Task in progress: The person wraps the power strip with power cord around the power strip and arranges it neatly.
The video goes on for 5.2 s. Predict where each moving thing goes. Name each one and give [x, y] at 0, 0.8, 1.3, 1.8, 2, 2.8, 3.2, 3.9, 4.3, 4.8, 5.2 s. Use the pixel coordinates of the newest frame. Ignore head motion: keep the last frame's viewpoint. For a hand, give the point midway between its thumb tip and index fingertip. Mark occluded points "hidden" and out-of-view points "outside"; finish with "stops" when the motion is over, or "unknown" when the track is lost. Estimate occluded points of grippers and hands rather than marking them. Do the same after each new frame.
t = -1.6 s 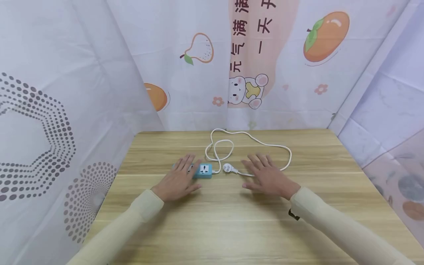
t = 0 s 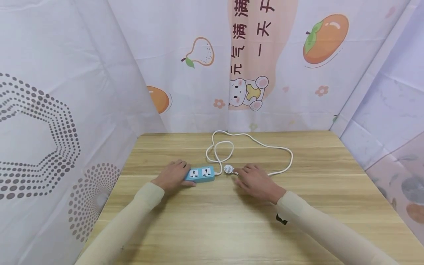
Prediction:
blue power strip with white cord: [197, 174] [205, 177] [210, 179] [213, 191] [216, 199] [217, 184] [213, 173] [210, 169] [211, 171] [212, 175] [213, 185]
left hand: [190, 179] [197, 183] [207, 186] [210, 196] [211, 203] [212, 192] [208, 180] [207, 173] [210, 172] [210, 176] [213, 188]
right hand: [233, 177] [233, 166] [234, 173] [234, 185] [235, 190] [236, 175] [228, 170] [227, 175] [227, 178] [231, 182] [232, 185]

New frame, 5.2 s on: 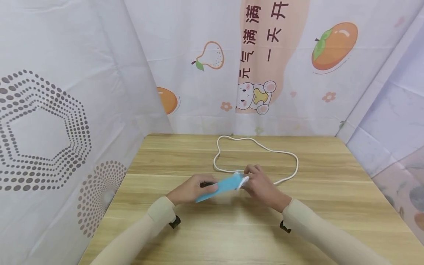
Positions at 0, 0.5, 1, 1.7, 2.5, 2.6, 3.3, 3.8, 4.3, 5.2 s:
blue power strip with white cord: [219, 186] [224, 201] [226, 196] [220, 181] [217, 171] [216, 171] [218, 170] [222, 175] [222, 181] [229, 204]
left hand: [219, 190] [220, 207] [221, 202] [215, 188] [211, 178] [212, 177] [215, 176] [218, 179] [219, 186] [224, 210]
right hand: [238, 187] [237, 191] [236, 185] [237, 179] [238, 179] [238, 179] [237, 182] [235, 188] [235, 192] [234, 193]

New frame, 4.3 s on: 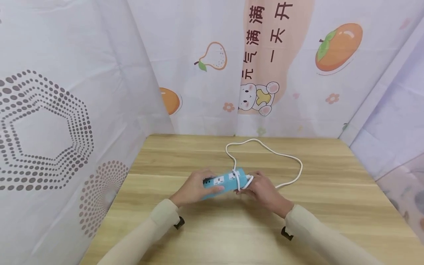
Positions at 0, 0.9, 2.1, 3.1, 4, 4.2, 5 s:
blue power strip with white cord: [225, 182] [231, 206] [229, 197] [222, 184] [224, 176] [223, 174] [222, 170]
left hand: [221, 187] [226, 212] [223, 204] [217, 192] [215, 184] [215, 182] [217, 180]
right hand: [238, 193] [236, 194] [237, 186] [235, 181] [236, 183] [237, 183] [239, 186]

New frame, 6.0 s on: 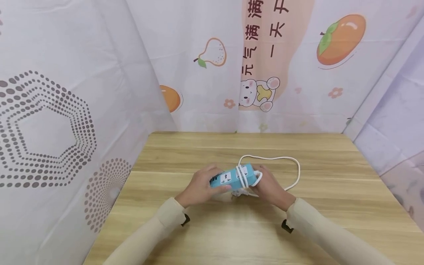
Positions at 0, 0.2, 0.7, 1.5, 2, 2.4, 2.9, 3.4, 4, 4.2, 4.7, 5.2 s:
blue power strip with white cord: [233, 178] [234, 188] [233, 196] [233, 196] [229, 183] [223, 175] [224, 172] [224, 170] [224, 172] [226, 173] [228, 174] [232, 185]
left hand: [229, 185] [230, 192] [225, 201] [225, 200] [222, 188] [215, 182] [216, 179] [216, 178] [219, 180] [220, 181] [223, 181] [229, 192]
right hand: [243, 182] [244, 186] [242, 184] [238, 187] [235, 180] [232, 182] [234, 185] [234, 186] [236, 191] [237, 191] [240, 186] [246, 190]

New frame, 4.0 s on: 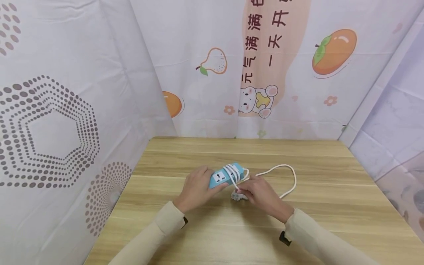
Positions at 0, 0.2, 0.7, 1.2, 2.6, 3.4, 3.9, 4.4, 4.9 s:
blue power strip with white cord: [225, 175] [226, 176] [228, 177] [232, 189] [234, 206] [228, 190] [225, 179] [225, 176] [225, 173]
left hand: [219, 183] [220, 184] [223, 184] [229, 195] [227, 210] [222, 194] [219, 187] [218, 183] [218, 181]
right hand: [236, 195] [236, 194] [240, 190] [245, 194] [235, 197] [233, 188] stops

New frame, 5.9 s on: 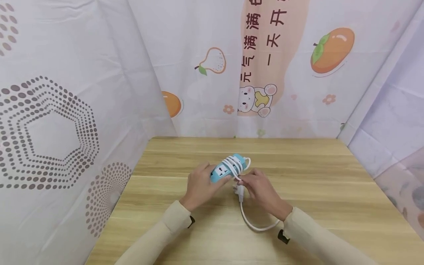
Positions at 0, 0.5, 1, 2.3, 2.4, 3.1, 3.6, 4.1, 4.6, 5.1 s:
blue power strip with white cord: [227, 168] [234, 177] [236, 193] [231, 192] [231, 191] [223, 176] [223, 173] [225, 170] [231, 173] [231, 182]
left hand: [223, 176] [232, 184] [232, 200] [229, 197] [228, 196] [218, 185] [218, 182] [221, 177] [228, 178] [230, 185]

